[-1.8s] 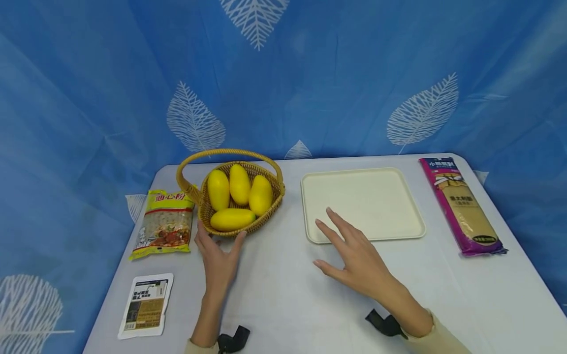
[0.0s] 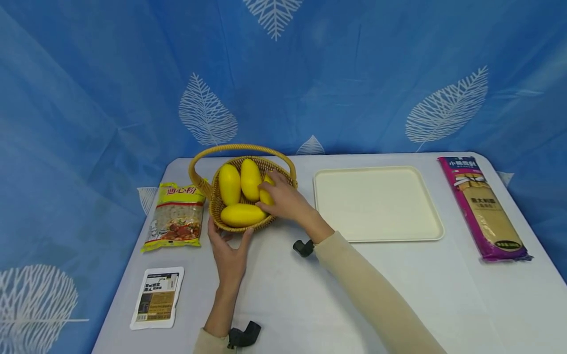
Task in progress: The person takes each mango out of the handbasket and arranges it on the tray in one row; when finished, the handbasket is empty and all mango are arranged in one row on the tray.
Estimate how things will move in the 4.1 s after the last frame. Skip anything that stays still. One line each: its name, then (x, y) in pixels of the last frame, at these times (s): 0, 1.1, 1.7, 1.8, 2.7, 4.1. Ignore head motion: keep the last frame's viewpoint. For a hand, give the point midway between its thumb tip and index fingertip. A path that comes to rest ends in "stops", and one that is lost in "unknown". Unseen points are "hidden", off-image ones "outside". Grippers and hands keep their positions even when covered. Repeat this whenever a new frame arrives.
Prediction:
yellow mango: (268, 191) (267, 191) (269, 198) (269, 199) (319, 197) (330, 194)
right hand: (260, 196) (259, 195) (260, 206) (261, 210) (312, 211) (324, 200)

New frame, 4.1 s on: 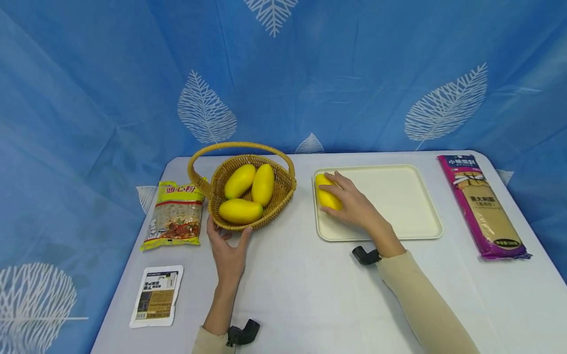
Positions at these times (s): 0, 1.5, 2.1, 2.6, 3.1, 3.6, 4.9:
right hand: (322, 198) (314, 200) (270, 204) (254, 191) (252, 187) (255, 190) (253, 196)

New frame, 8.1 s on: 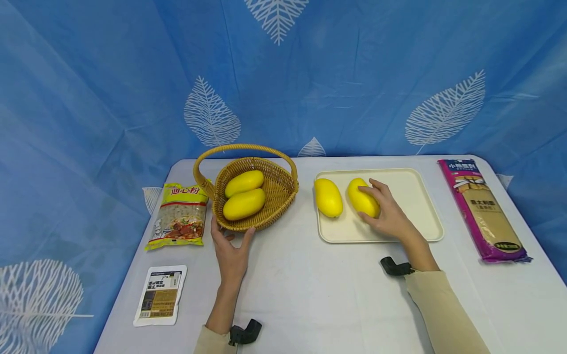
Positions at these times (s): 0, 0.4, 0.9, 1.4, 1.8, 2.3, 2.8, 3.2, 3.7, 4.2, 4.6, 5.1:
yellow mango: (245, 205) (245, 205) (245, 205) (245, 205) (245, 205) (245, 205) (241, 205) (245, 208) (251, 205) (252, 202) (257, 201) (261, 203)
right hand: (362, 202) (364, 201) (350, 194) (305, 207) (273, 212) (249, 205) (237, 208) (237, 211) (243, 213) (245, 207) (250, 208) (253, 210)

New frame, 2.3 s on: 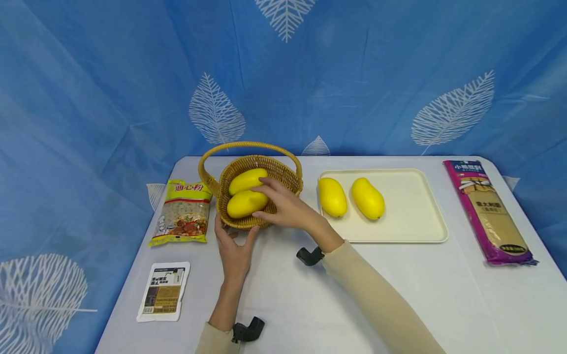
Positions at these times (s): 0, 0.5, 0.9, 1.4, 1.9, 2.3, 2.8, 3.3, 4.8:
yellow mango: (247, 204) (245, 204) (249, 206) (255, 203) (257, 200) (262, 200) (266, 201) (283, 207) (395, 196)
right hand: (254, 204) (241, 206) (241, 209) (248, 211) (249, 206) (254, 206) (258, 209) (274, 218) (389, 202)

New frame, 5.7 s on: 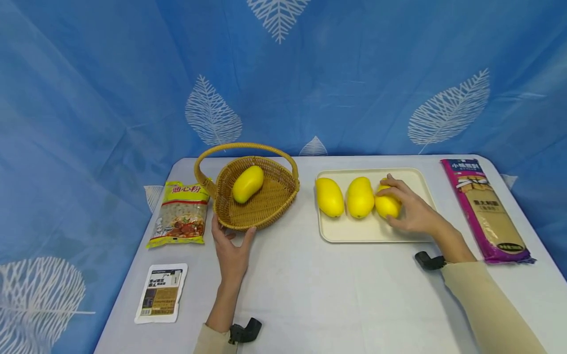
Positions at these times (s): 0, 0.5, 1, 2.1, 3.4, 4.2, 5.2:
right hand: (385, 208) (382, 208) (379, 203) (277, 203) (243, 192) (238, 199) (237, 199)

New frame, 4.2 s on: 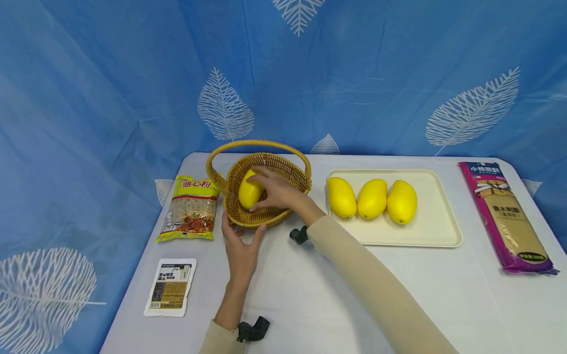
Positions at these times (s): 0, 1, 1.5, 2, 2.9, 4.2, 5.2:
yellow mango: (252, 188) (253, 188) (263, 193) (280, 200) (373, 178) (437, 203) (433, 207)
right hand: (249, 196) (248, 196) (260, 201) (280, 214) (373, 192) (437, 208) (436, 207)

